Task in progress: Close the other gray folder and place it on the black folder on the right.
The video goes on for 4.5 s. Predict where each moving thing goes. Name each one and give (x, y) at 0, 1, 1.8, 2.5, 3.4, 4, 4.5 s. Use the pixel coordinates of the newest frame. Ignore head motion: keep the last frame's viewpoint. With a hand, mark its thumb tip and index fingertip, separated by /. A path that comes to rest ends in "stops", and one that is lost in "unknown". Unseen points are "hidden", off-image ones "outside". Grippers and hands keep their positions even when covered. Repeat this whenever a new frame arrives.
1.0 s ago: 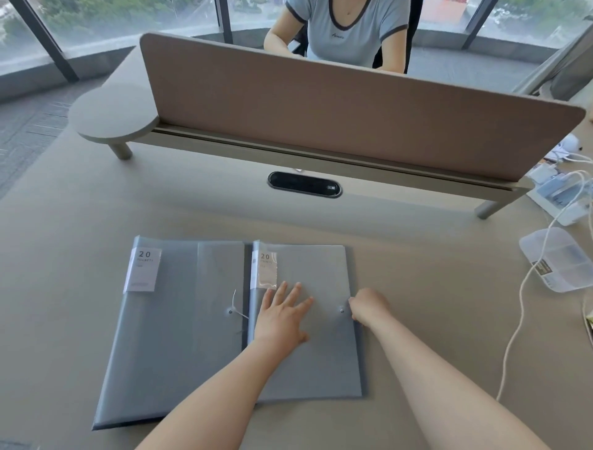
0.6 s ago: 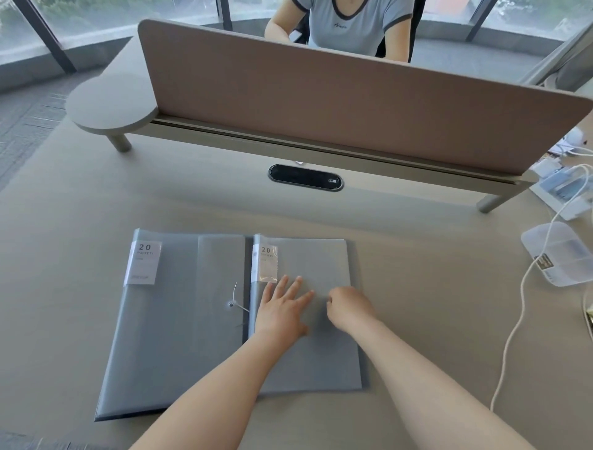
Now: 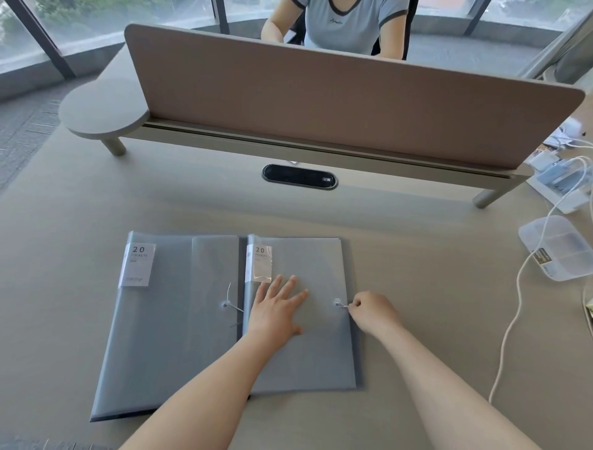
translucent gray folder with string clasp: (300, 315) (301, 316) (303, 316) (204, 320) (179, 320) stops
left hand: (302, 324)/(307, 284) (276, 319)/(254, 286) (265, 289)/(254, 289) (146, 297)/(142, 296) (127, 299)/(124, 301) (137, 293)/(138, 311) (149, 290)/(151, 298)
right hand: (359, 308)/(359, 317) (367, 301)/(357, 308) (360, 306)/(355, 312) (267, 299)/(273, 304) (249, 301)/(245, 301) (249, 300)/(247, 297) (248, 298)/(248, 296)

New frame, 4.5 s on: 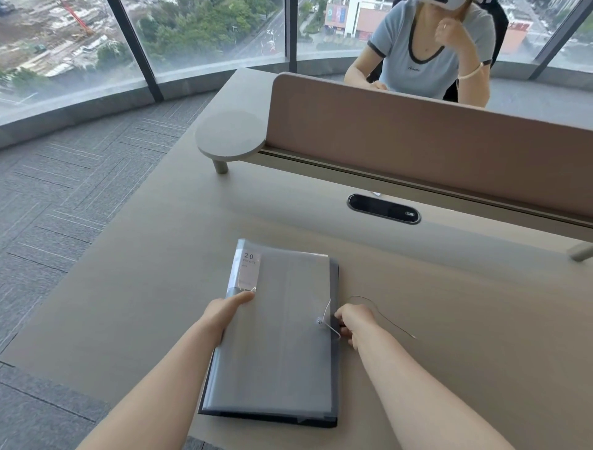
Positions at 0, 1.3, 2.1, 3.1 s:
translucent gray folder with string clasp: (276, 330) (279, 326) (257, 272) (167, 236)
black folder: (273, 419) (273, 419) (251, 340) (119, 266)
left hand: (257, 298)/(253, 306) (254, 305)/(254, 293) (217, 244)/(224, 244) (136, 206)/(150, 197)
right hand: (336, 320)/(336, 318) (333, 310)/(334, 322) (311, 254)/(305, 255) (223, 233)/(221, 235)

